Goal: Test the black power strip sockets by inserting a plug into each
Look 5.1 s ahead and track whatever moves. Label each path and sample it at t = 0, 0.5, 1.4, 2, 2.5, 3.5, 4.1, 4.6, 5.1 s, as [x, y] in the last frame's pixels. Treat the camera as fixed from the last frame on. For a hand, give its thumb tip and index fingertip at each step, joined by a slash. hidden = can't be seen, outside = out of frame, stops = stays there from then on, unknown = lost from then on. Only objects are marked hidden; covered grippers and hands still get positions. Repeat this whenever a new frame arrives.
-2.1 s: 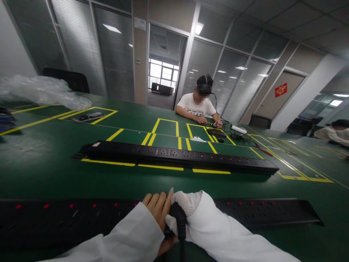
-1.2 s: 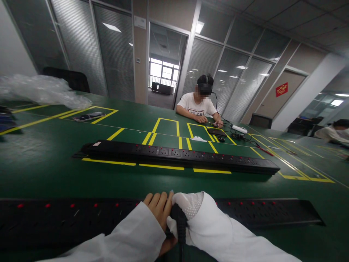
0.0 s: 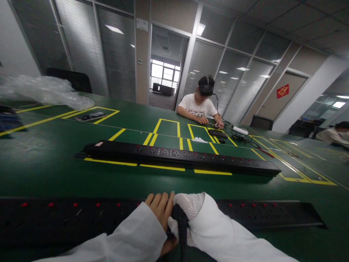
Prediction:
black plug with cord: [179, 215] [179, 214] [180, 212] [181, 211] [181, 210] [183, 209] [185, 218] [210, 200] [202, 209]
left hand: [168, 207]/[173, 192] [166, 203]/[173, 192] [169, 222]/[173, 193] [169, 227]/[174, 192] [173, 226]/[174, 193] [171, 227]/[175, 194] [172, 220]/[176, 194] [177, 233]/[176, 192] [181, 205]/[186, 198]
right hand: [176, 203]/[176, 203] [175, 199]/[177, 201] [174, 209]/[176, 202] [174, 216]/[178, 205] [174, 214]/[178, 202] [175, 215]/[178, 201] [176, 212]/[178, 209] [196, 199]/[195, 189] unknown

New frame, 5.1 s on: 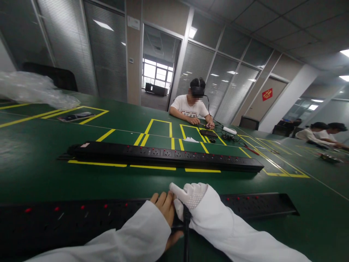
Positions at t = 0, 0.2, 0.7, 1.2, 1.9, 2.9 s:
black plug with cord: [191, 204] [188, 208] [189, 209] [188, 211] [189, 221] [189, 219]
left hand: [172, 203]/[177, 195] [178, 213]/[176, 198] [182, 234]/[177, 198] [180, 231]/[179, 199] [181, 232]/[179, 192] [177, 227]/[177, 191]

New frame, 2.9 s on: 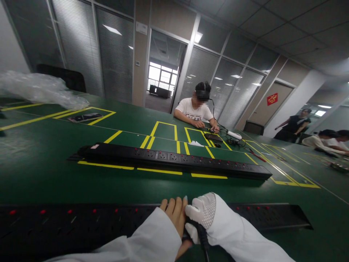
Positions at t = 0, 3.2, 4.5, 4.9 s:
black plug with cord: [198, 228] [195, 221] stops

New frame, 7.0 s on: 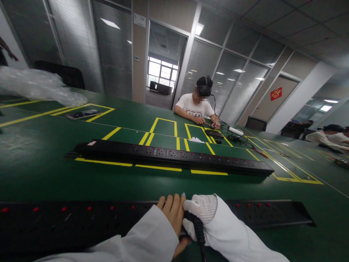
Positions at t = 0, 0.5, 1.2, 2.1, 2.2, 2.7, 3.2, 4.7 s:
left hand: [180, 233]/[182, 195] [184, 233]/[182, 195] [180, 234]/[182, 196] [182, 231]/[183, 195] [181, 232]/[182, 195] [180, 233]/[182, 195] [180, 234]/[183, 195] [189, 237]/[185, 196]

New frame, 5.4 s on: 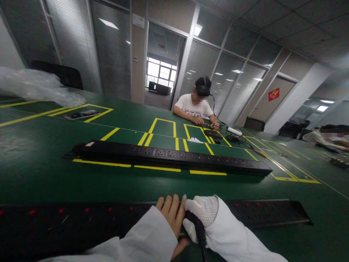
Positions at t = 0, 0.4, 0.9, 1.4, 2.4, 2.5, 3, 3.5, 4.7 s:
black plug with cord: [196, 221] [195, 221] [196, 220] [196, 220] [196, 220] [196, 220] [196, 220] [195, 221] [194, 229]
left hand: [188, 237]/[184, 196] [189, 237]/[184, 196] [187, 235]/[184, 197] [188, 237]/[184, 197] [189, 236]/[184, 196] [189, 236]/[184, 196] [188, 235]/[183, 196] [179, 234]/[184, 197] [185, 237]/[185, 197]

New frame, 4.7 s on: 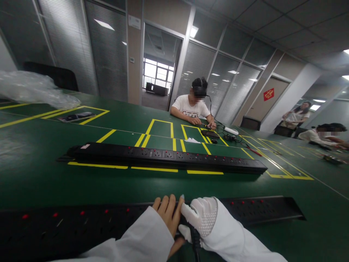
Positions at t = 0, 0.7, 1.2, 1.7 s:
black plug with cord: [191, 228] [220, 203] hidden hidden
right hand: [184, 221]/[185, 208] [218, 195]/[211, 190] unknown

